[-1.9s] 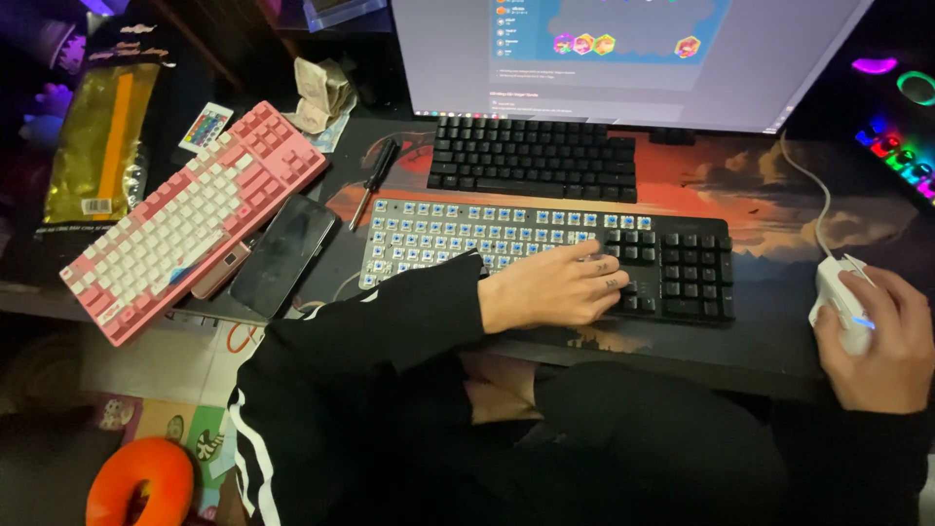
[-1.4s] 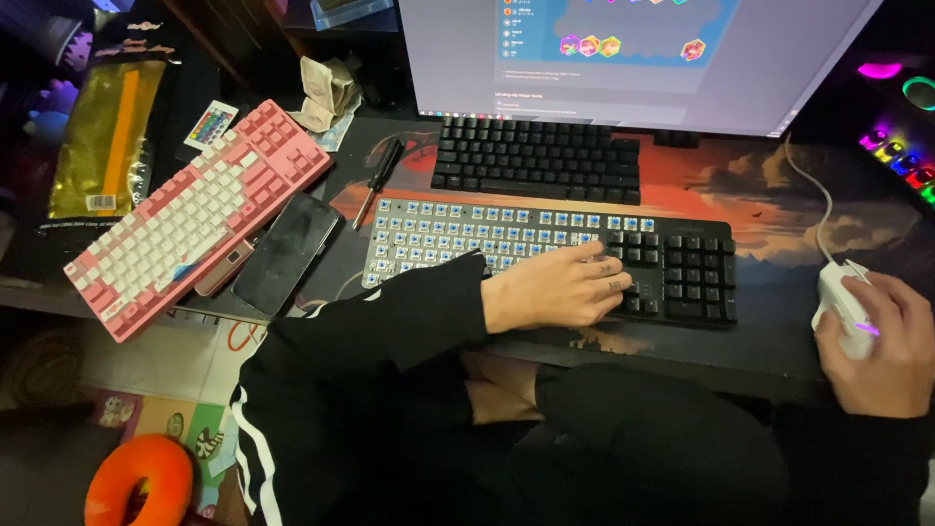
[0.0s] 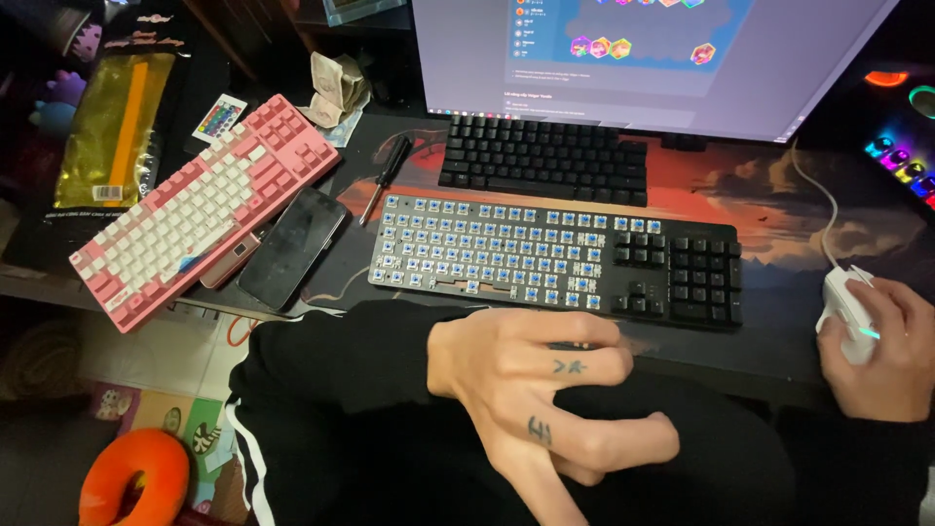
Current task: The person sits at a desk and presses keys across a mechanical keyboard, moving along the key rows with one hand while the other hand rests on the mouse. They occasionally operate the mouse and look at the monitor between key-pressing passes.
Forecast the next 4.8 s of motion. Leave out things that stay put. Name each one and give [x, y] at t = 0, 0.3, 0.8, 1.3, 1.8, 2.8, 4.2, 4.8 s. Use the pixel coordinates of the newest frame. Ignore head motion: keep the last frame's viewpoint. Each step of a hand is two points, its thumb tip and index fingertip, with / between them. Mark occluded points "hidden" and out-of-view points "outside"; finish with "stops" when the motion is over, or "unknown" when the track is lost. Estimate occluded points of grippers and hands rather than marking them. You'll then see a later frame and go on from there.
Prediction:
white wired mouse: [850, 311] [867, 312] [863, 317] [867, 322] [870, 323] [867, 327] [881, 326] [885, 323]
left hand: [635, 436]/[632, 517] [635, 439]/[610, 485] [609, 440]/[595, 493] [604, 460]/[586, 490] [609, 470]/[637, 488] [650, 454]/[639, 401] stops
right hand: [837, 325]/[856, 289] [850, 324]/[875, 291] [847, 330]/[871, 287] [854, 336]/[873, 294] [858, 339]/[874, 297] [851, 342]/[869, 301] [864, 340]/[887, 300] [866, 333]/[893, 298]

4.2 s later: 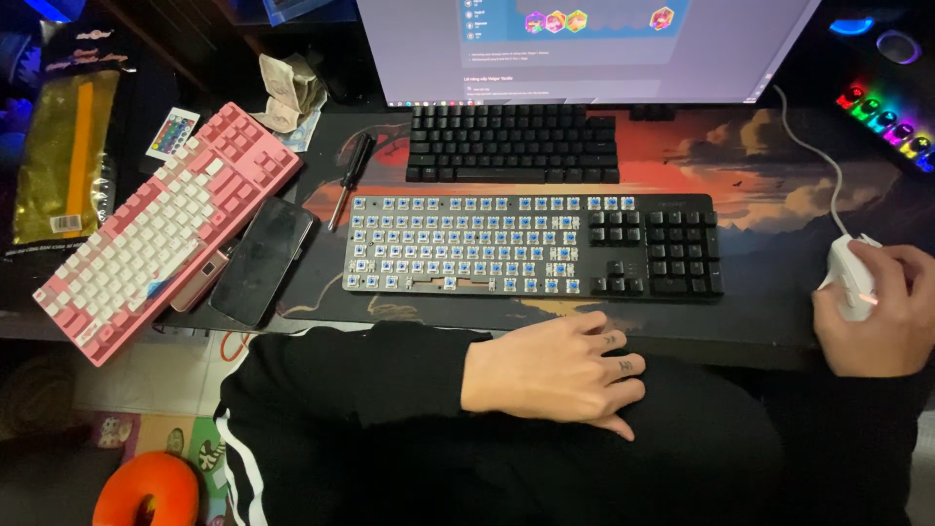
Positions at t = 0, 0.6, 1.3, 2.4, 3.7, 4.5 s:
white wired mouse: [852, 276] [855, 273] [838, 277] [844, 277] [833, 279] [833, 284]
right hand: [837, 291]/[856, 250] [837, 285]/[861, 248] [826, 297]/[838, 257] [832, 289]/[847, 253] [821, 296]/[833, 258] [821, 303]/[828, 259]

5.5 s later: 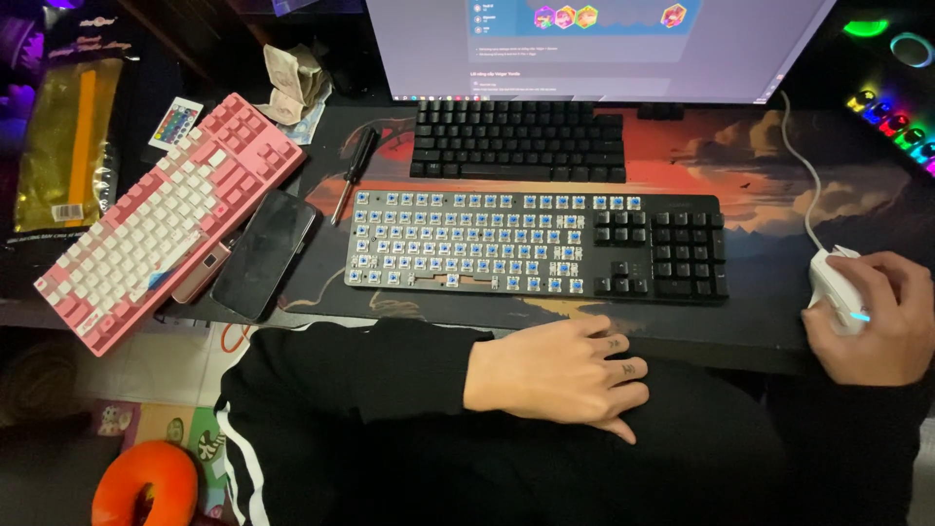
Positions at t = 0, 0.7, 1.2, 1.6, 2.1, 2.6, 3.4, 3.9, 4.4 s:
left hand: [633, 435]/[620, 382] [631, 434]/[622, 383] [630, 437]/[622, 384] [631, 436]/[619, 385] [630, 438]/[620, 386] [630, 434]/[623, 382] [573, 333]/[607, 288] stops
right hand: [828, 310]/[837, 266] [827, 308]/[839, 266] [837, 299]/[857, 261] [837, 293]/[863, 260] [832, 295]/[854, 261] [825, 296]/[844, 259] [831, 300]/[851, 265] stops

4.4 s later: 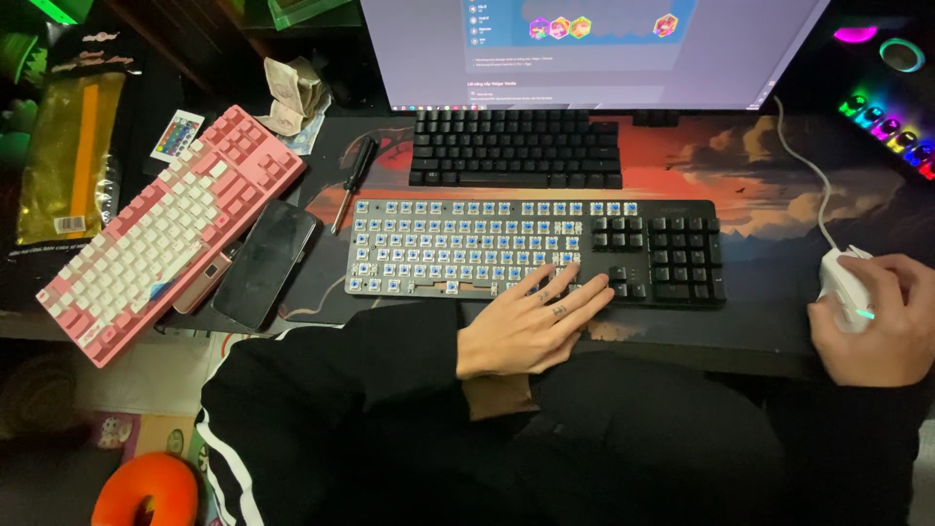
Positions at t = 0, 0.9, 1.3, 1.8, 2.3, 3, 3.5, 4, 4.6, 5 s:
white wired mouse: [846, 289] [845, 289] [845, 287] [839, 284] [872, 303] stops
black keycap: hidden hidden hidden hidden hidden hidden [695, 173] [657, 211] [651, 213] [632, 217]
left hand: [573, 334]/[605, 288] [572, 337]/[604, 291] [573, 337]/[604, 290] [575, 336]/[607, 291] [581, 345]/[615, 297] [617, 270]/[613, 239] unknown
right hand: [829, 306]/[845, 268] [832, 300]/[849, 266] [830, 300]/[849, 263] [800, 275]/[821, 239] [721, 216]/[716, 182] [712, 163]/[719, 165] [704, 173]/[711, 173] [659, 225]/[650, 204] [655, 224]/[653, 203] [640, 226]/[643, 205]

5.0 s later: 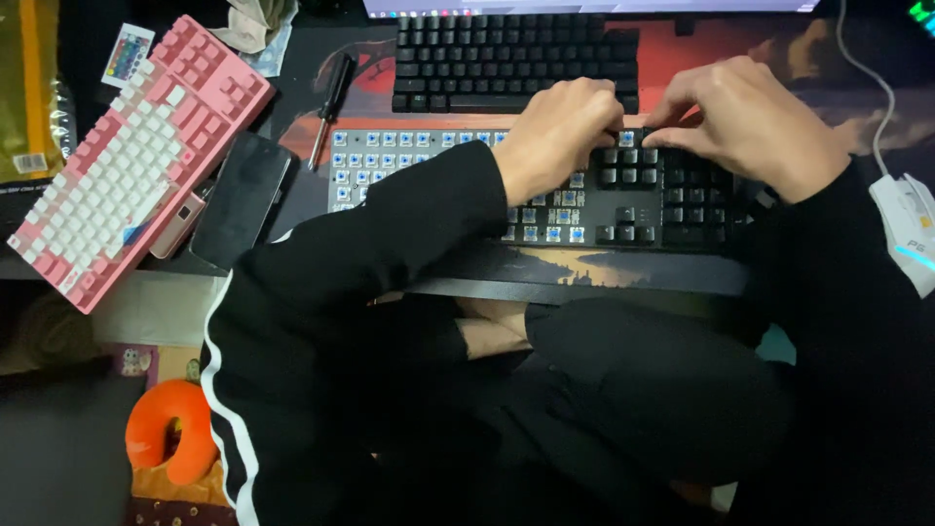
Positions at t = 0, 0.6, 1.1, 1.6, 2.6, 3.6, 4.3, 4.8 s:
black keycap: hidden hidden hidden hidden [641, 115] [580, 248] [593, 249] [593, 249]
left hand: [609, 134]/[606, 127] [576, 159]/[591, 106] [545, 260]/[556, 131] [560, 256]/[563, 136] [385, 105]/[385, 99] [333, 254]/[341, 235] [329, 250]/[338, 234] [408, 122]/[407, 110]
right hand: [658, 144]/[665, 117] [697, 50]/[689, 29] [656, 149]/[650, 127] [656, 147]/[658, 114] [660, 116]/[660, 100] [601, 260]/[596, 245] [631, 121]/[629, 107] [631, 134]/[625, 122]

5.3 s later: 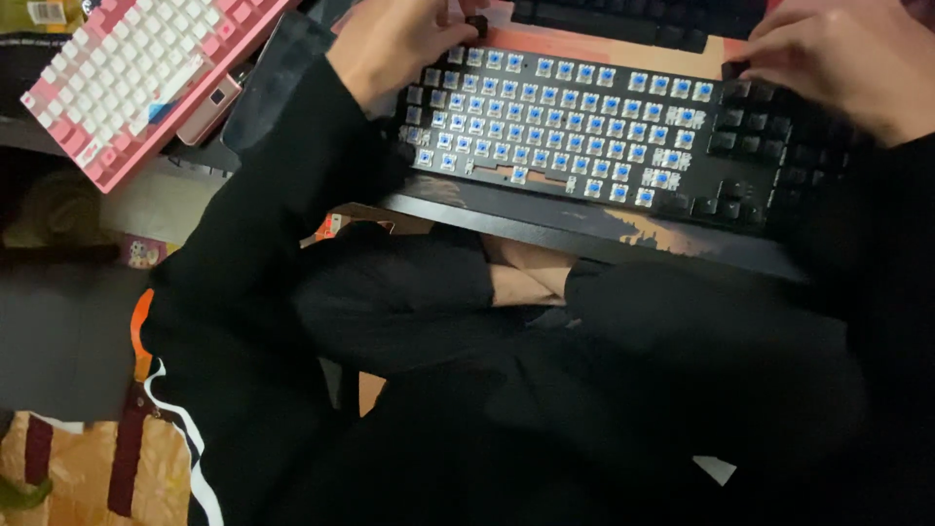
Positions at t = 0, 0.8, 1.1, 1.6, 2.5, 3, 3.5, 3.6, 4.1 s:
black keycap: [733, 69] [667, 196] [657, 196] [644, 199] stops
black keycap: [476, 25] [427, 158] [424, 161] hidden hidden hidden hidden hidden hidden
black keycap: hidden hidden hidden hidden [699, 48] [613, 188] [597, 196] [596, 198] hidden
black keycap: hidden hidden hidden hidden [495, 21] [443, 167] [438, 173] [436, 171] [449, 144]
left hand: [463, 30]/[466, 11] [410, 167]/[428, 142] [408, 169]/[423, 148] [438, 162]/[435, 131] [493, 37]/[494, 23] [426, 173]/[433, 154] [423, 182]/[428, 164] [424, 176]/[425, 165] [439, 157]/[442, 134]
right hand: [769, 73]/[751, 65] [680, 218]/[678, 188] [662, 216]/[657, 194] [685, 156]/[695, 141] [729, 68]/[721, 38] [634, 206]/[624, 180] [620, 217]/[611, 198] [616, 216]/[609, 192] [695, 21]/[700, 4]

